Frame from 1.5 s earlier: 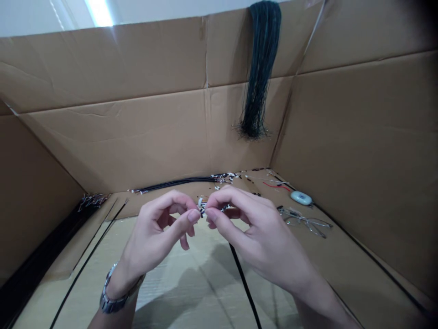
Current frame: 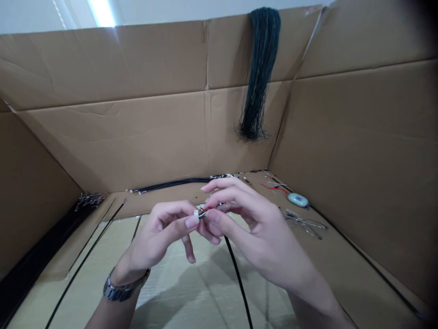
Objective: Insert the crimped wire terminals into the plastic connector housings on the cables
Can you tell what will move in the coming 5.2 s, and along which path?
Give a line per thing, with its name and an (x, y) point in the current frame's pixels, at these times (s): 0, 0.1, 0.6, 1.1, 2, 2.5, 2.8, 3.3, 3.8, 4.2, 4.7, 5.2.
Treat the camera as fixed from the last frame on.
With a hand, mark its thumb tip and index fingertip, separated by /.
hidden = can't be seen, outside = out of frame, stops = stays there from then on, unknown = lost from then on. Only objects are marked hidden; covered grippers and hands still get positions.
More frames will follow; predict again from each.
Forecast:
black cable with colored wire ends: (237, 272) (237, 271) (239, 276) (243, 281) (227, 271) (225, 278) (229, 290) (245, 305) (247, 310) (251, 308) (236, 280) (237, 283)
white plastic connector housing: (196, 214) (195, 211) (189, 209) (195, 210) (195, 207) (190, 222) (189, 228) (196, 229) (197, 226) (201, 223) (193, 209) (194, 215)
left hand: (200, 214)/(202, 234) (197, 213)/(199, 232) (192, 209)/(196, 228) (196, 210)/(202, 229) (192, 203)/(190, 215) (183, 220)/(186, 241) (190, 232)/(197, 257) (197, 231)/(207, 261) (198, 229)/(208, 262) (204, 228)/(209, 260) (194, 214)/(207, 230) (197, 218)/(207, 243)
right hand: (209, 209)/(204, 216) (210, 205)/(208, 211) (205, 213)/(202, 220) (209, 215)/(210, 228) (204, 205)/(197, 209) (204, 220)/(200, 224) (207, 233)/(202, 241) (214, 233)/(210, 241) (216, 232)/(209, 239) (219, 227)/(209, 233) (219, 206)/(218, 207) (208, 219)/(210, 227)

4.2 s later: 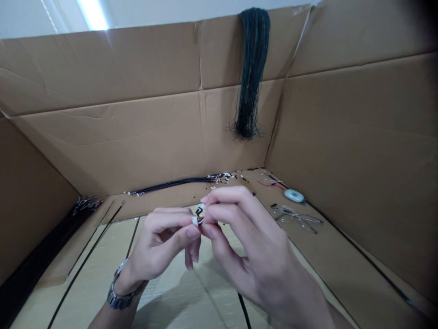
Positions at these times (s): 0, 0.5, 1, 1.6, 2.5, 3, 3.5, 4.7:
black cable with colored wire ends: (242, 300) (227, 273) (228, 277) (248, 292) (244, 285) (244, 282) (219, 272) (187, 265)
white plastic connector housing: (195, 221) (187, 208) (188, 213) (200, 220) (199, 211) (197, 207) hidden hidden
left hand: (198, 225)/(203, 257) (187, 212)/(201, 227) (190, 216)/(201, 240) (199, 224)/(213, 242) (199, 215)/(204, 239) (199, 211)/(203, 232) (180, 210)/(187, 198) (133, 181)/(135, 181)
right hand: (211, 223)/(202, 229) (211, 204)/(210, 205) (201, 216)/(202, 224) (214, 221)/(211, 231) (211, 214)/(208, 224) (209, 210)/(206, 222) (194, 215)/(181, 202) (184, 276)/(184, 286)

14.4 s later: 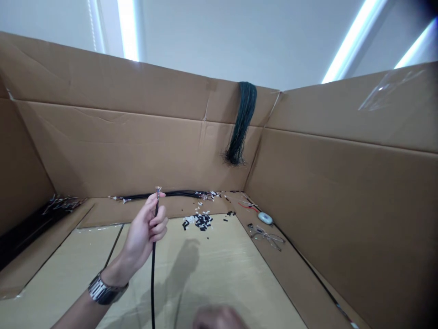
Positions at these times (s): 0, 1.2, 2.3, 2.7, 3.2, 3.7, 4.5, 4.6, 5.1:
black cable with crimped terminals: (153, 265) (196, 218) (151, 255) (151, 256) (161, 247) (161, 251) (161, 253) (161, 254) (159, 259)
left hand: (161, 197)/(164, 198) (202, 217)/(196, 236) (180, 186)/(183, 197) (188, 200)/(184, 216) (195, 200)/(191, 215) (194, 201)/(191, 217) (195, 201)/(192, 217) (195, 201)/(193, 218) (197, 207)/(195, 223)
right hand: (188, 313)/(188, 301) (203, 220)/(194, 216) (180, 199)/(179, 199) (194, 206)/(185, 197) (198, 204)/(191, 206) (201, 202)/(197, 201) (205, 202)/(200, 201) (204, 203)/(199, 202) (203, 206)/(197, 205)

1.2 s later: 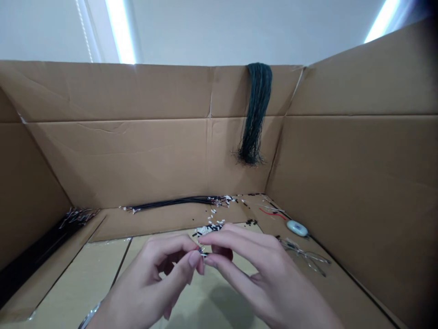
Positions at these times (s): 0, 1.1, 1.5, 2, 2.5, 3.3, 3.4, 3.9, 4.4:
black cable with crimped terminals: (195, 253) (143, 297) (140, 303) (147, 298) (145, 307) (143, 314) (142, 316) (138, 326) (138, 328)
short black sleeve: hidden hidden (198, 225) (203, 223) (200, 224) (200, 226) (199, 227) (197, 231) (202, 240)
left hand: (203, 252)/(198, 277) (179, 201)/(187, 213) (190, 220)/(185, 242) (195, 223)/(193, 243) (193, 225)/(192, 245) (194, 227)/(193, 247) (195, 227)/(194, 248) (197, 235)/(196, 256) (201, 241)/(198, 263)
right hand: (205, 257)/(191, 252) (185, 213)/(184, 213) (196, 229)/(185, 217) (200, 228)/(192, 231) (203, 227)/(196, 227) (208, 227)/(200, 227) (206, 229)/(198, 229) (205, 234)/(196, 234) (205, 233)/(196, 244)

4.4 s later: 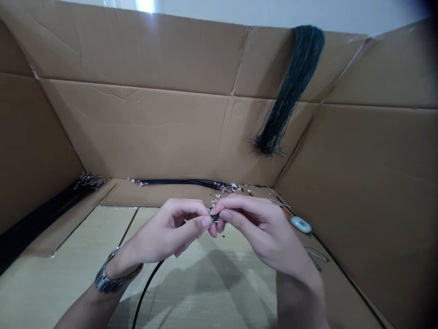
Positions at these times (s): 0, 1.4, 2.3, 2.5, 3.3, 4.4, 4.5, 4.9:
black cable with crimped terminals: (149, 283) (154, 289) (153, 289) (149, 287) (204, 220) (203, 230) (202, 229) (206, 233)
short black sleeve: (215, 218) (218, 210) (218, 213) (212, 217) (210, 218) (211, 228) (210, 227) (213, 231)
left hand: (214, 218)/(207, 238) (215, 209)/(219, 221) (219, 217)/(225, 230) (219, 222)/(212, 221) (207, 224)/(207, 233) (201, 232)/(222, 229) (200, 232)/(219, 230) (203, 235)/(211, 244)
right hand: (219, 211)/(209, 220) (227, 213)/(217, 209) (226, 215)/(218, 213) (219, 220)/(210, 222) (224, 215)/(217, 216) (228, 226)/(217, 223) (227, 226)/(214, 222) (225, 229)/(217, 232)

